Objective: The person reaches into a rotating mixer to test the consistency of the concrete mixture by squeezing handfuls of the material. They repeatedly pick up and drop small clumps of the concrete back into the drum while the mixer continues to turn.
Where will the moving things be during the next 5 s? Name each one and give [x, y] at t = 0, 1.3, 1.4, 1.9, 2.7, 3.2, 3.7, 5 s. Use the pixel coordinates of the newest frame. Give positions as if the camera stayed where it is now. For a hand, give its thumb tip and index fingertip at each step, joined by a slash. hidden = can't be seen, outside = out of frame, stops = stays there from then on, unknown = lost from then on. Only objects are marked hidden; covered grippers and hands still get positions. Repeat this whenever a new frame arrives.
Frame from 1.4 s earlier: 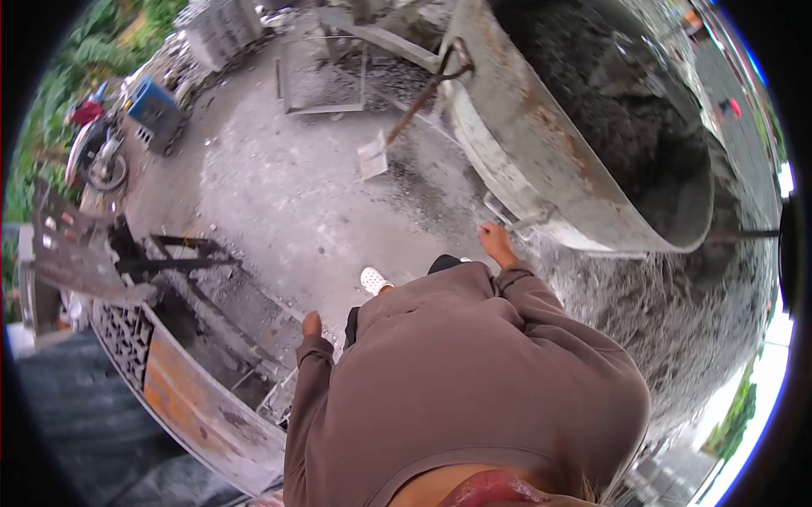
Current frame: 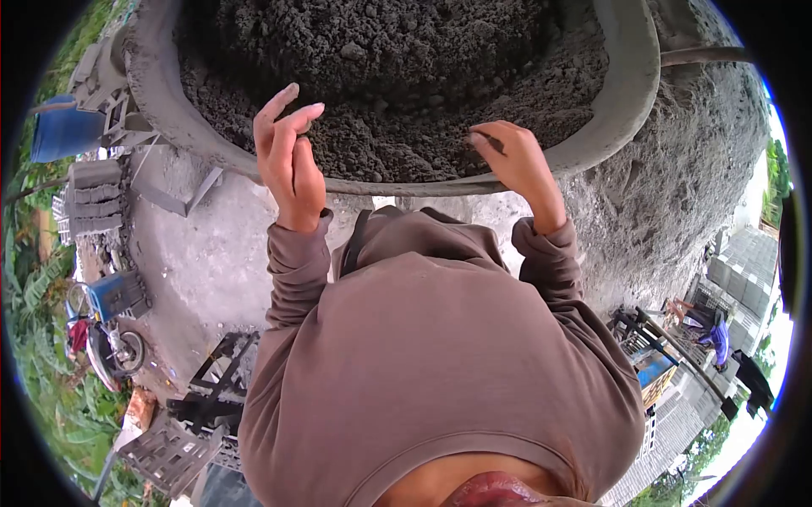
small gray concrete clump: [304, 127] [286, 116] [279, 115] hidden hidden hidden hidden hidden
gray concrete clump: hidden hidden [461, 127] [457, 74] [480, 110] [490, 129] [518, 100] [563, 88]
left hand: [296, 132]/[321, 104] [285, 116]/[292, 94] [277, 116]/[286, 92] [312, 112]/[289, 70] [446, 153]/[452, 116] [346, 99]/[358, 78] [356, 95]/[370, 76] [456, 118]/[454, 111]
right hand: [476, 135]/[477, 127] [460, 138]/[453, 132] [468, 128]/[456, 118] [449, 79]/[440, 61] [491, 72]/[485, 46] [496, 136]/[481, 115] [515, 102]/[509, 80] [565, 91]/[558, 81]

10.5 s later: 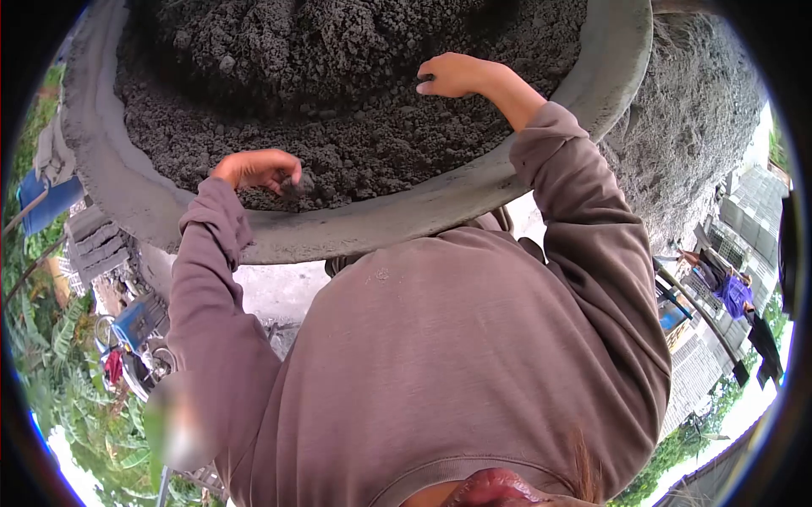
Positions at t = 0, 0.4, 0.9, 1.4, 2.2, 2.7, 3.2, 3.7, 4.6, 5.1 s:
gray concrete clump: [296, 189] [284, 139] [272, 145] [252, 164] hidden hidden hidden [261, 237] [181, 305] hidden
gray concrete clump: hidden hidden hidden hidden hidden hidden hidden [410, 203] [287, 180] hidden
left hand: [296, 167]/[294, 178] [255, 122]/[288, 119] [262, 129]/[281, 133] [266, 155]/[264, 162] [233, 194]/[226, 194] [185, 211]/[183, 211] [258, 229]/[236, 199] [278, 253]/[277, 240] [185, 306]/[170, 295] [197, 223]/[195, 212]
right hand: [419, 85]/[421, 69] [416, 92]/[419, 77] [421, 90]/[422, 75] [418, 96]/[421, 83] [328, 156]/[305, 149] [215, 214]/[202, 210] [290, 208]/[263, 202] [411, 209]/[392, 175] [274, 147]/[239, 126] unknown

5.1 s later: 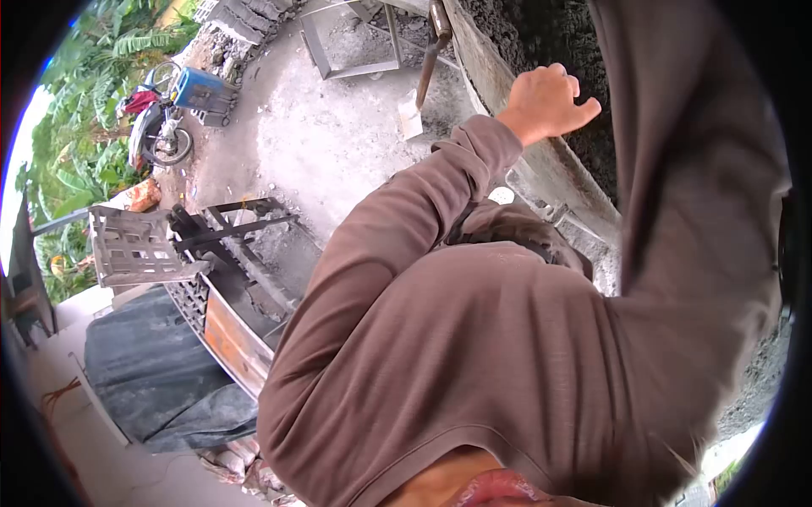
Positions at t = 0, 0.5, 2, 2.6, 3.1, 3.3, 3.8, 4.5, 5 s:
rough gray concrete clump: hidden hidden hidden hidden hidden [498, 19] outside [538, 31] [597, 88]

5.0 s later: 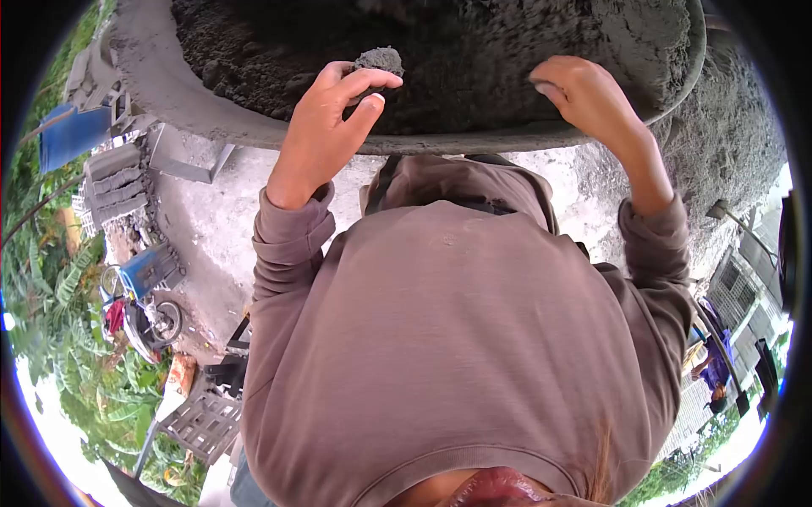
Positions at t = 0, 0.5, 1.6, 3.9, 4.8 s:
rough gray concrete clump: [379, 63] [457, 65] [314, 48] hidden hidden
left hand: [374, 96]/[394, 79] [454, 87]/[465, 80] [333, 66]/[331, 65] [273, 271]/[261, 258] [188, 111]/[189, 70]
right hand: [555, 89]/[543, 77] [528, 66]/[516, 39] [355, 55]/[355, 55] [98, 206]/[94, 189] [519, 60]/[513, 40]

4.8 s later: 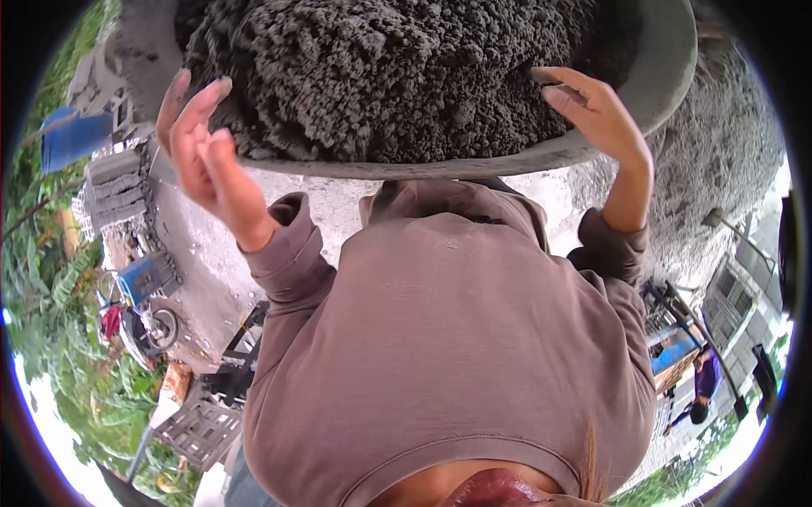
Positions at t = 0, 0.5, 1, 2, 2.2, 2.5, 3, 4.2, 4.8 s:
rounded gray concrete clump: hidden hidden hidden hidden hidden hidden hidden [576, 11] [568, 72]
left hand: [210, 125]/[212, 78] [279, 56]/[302, 10] [268, 50]/[280, 15] [384, 63]/[394, 36] [385, 63]/[399, 36] [382, 55]/[403, 24] [430, 32]/[439, 12] [350, 66]/[357, 35] [321, 56]/[321, 14]
right hand: [545, 90]/[538, 68] [596, 110]/[617, 93] [581, 86]/[577, 62] [560, 100]/[561, 86] [564, 100]/[565, 85] [608, 32]/[603, 23] [548, 48]/[550, 49] [563, 23]/outside [559, 80]/[563, 49]

